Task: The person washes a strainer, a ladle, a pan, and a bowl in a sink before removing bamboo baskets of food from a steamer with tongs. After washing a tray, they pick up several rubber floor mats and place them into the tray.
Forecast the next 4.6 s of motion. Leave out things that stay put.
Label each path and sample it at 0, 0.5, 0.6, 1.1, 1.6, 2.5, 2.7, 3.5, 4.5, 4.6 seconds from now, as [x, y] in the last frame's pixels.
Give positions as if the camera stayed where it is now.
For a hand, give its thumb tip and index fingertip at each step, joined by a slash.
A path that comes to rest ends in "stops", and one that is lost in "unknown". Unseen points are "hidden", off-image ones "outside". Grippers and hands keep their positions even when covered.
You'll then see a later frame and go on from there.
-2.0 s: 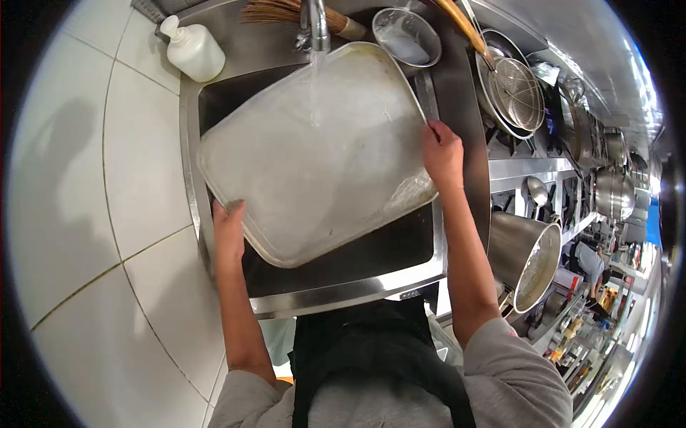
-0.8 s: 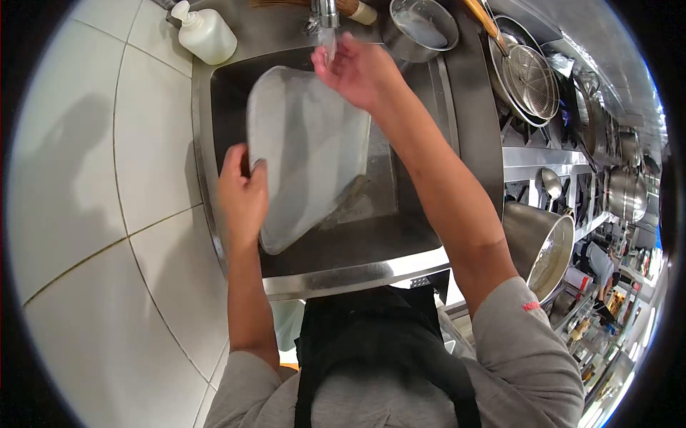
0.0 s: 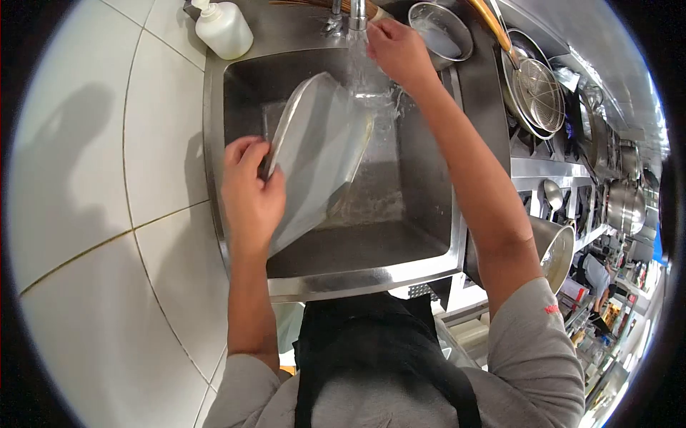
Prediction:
rectangular metal tray: [316, 155] [259, 176] [261, 178] [339, 247] [405, 347] outside outside [425, 376] [430, 366] [430, 366]
left hand: [274, 166]/[268, 147] [211, 214]/[205, 199] [205, 223]/[200, 207] [299, 353]/[283, 332] outside unknown
right hand: [367, 31]/[368, 32] [364, 89]/[362, 63] [383, 133]/[392, 101] [454, 318]/[458, 319] [437, 378]/[435, 375] [426, 373]/[424, 370] [437, 377]/[436, 370] [424, 408]/[416, 405] [393, 414]/[393, 412] [392, 415]/[391, 414]

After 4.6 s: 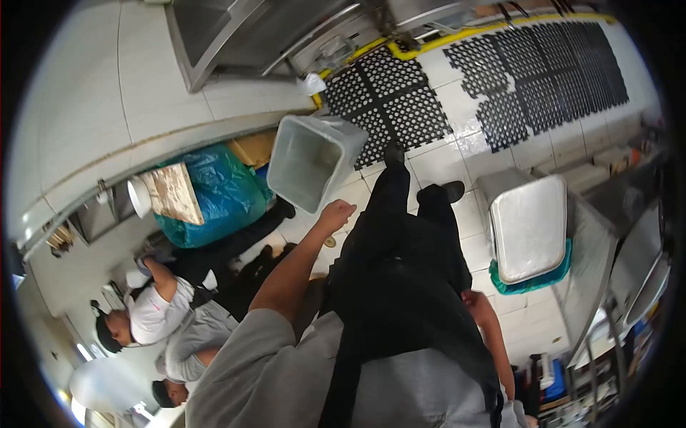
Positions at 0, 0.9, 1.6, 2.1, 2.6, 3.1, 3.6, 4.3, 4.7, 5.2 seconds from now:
gray plastic bin with clear liner: [312, 160] [312, 165] [319, 217] [306, 200] stops
black perforated rubber mat: [417, 117] [417, 117] [417, 117] [417, 117] [417, 117] [417, 117] [417, 117] [419, 122] [417, 130] [432, 157]
left hand: [355, 206]/[350, 211] [333, 187]/[333, 186] [340, 222]/[340, 218] [315, 205]/[336, 198] [364, 219]/[355, 211] [372, 189]/[369, 172] [370, 176]/[361, 163] [369, 191]/[364, 178] [379, 197]/[375, 190] [385, 139]/[394, 148]
right hand: [463, 305]/[461, 303] [442, 287]/[445, 286] [464, 279]/[463, 273] [484, 284]/[480, 279] [479, 188]/[477, 191] [440, 162]/[438, 169] [429, 139]/[430, 142] [423, 134]/[424, 135] [421, 146]/[421, 147] [447, 166]/[446, 165]

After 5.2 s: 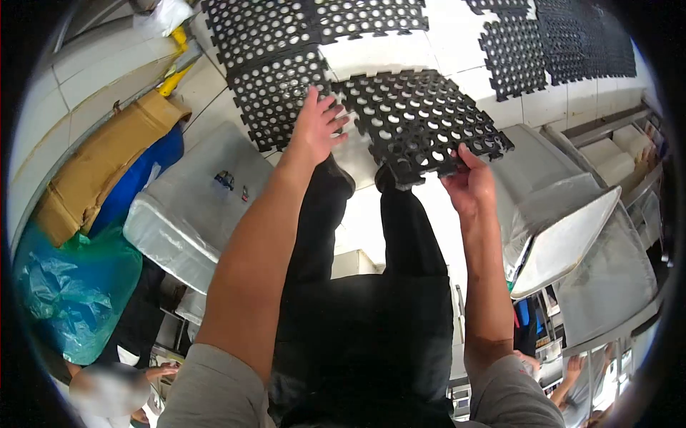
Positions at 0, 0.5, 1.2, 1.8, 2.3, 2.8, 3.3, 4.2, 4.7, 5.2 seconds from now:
black perforated rubber mat: [421, 120] [461, 101] [393, 37] [396, 41] [393, 41] [604, 81] [552, 85] hidden [638, 331] outside
black perforated rubber mat: [279, 98] [279, 98] [285, 100] [281, 104] [246, 104] [268, 178] [239, 187] [126, 260] [85, 290] outside
left hand: [311, 87]/[333, 100] [285, 144]/[289, 156] [301, 125]/[316, 139] [291, 133]/[306, 131] [239, 144]/[242, 147] [255, 189]/[253, 190] [212, 209]/[213, 191] [132, 288]/[131, 272] [79, 314]/[75, 292] outside/[95, 383]
right hand: [461, 145]/[457, 142] [483, 115]/[485, 124] [397, 25]/[417, 29] [399, 29]/[424, 24] [392, 41]/[402, 27] [624, 98]/[622, 97] [607, 108]/[604, 91] unknown

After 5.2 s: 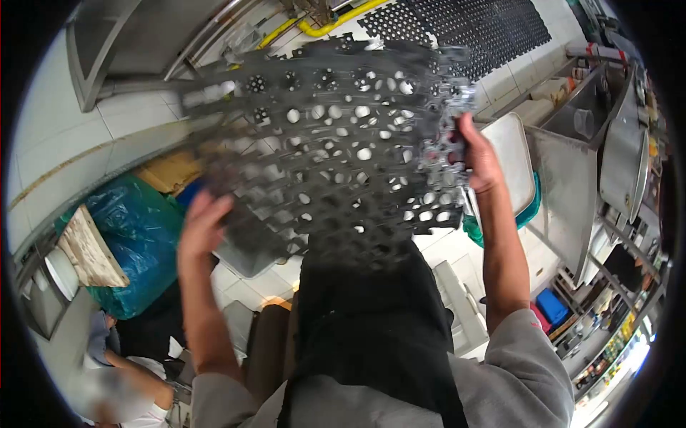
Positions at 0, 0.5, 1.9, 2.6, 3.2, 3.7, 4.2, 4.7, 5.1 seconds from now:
rectangular metal tray: [506, 166] [506, 166] [506, 166] [494, 162] [498, 161] [489, 150] stops
black perforated rubber mat: [413, 139] [440, 172] [503, 174] [493, 170] [506, 162] [497, 141] hidden hidden hidden
black perforated rubber mat: [300, 166] [420, 176] [493, 174] [488, 173] [498, 165] [490, 156] stops
left hand: [226, 201]/[227, 176] [375, 187]/[377, 163] [479, 145]/[471, 128] [463, 144]/[463, 138] [474, 154]/[478, 139] [372, 122]/[366, 115] [268, 116]/[266, 121] [265, 106]/[259, 108] [256, 108]/[256, 114]
right hand: [464, 116]/[445, 126] [473, 172]/[464, 175] [502, 204]/[512, 205] [497, 202]/[507, 204] [492, 199]/[503, 202] [458, 157]/[468, 147] [380, 111]/[379, 104] [353, 72]/[366, 74] [362, 61]/[368, 67]

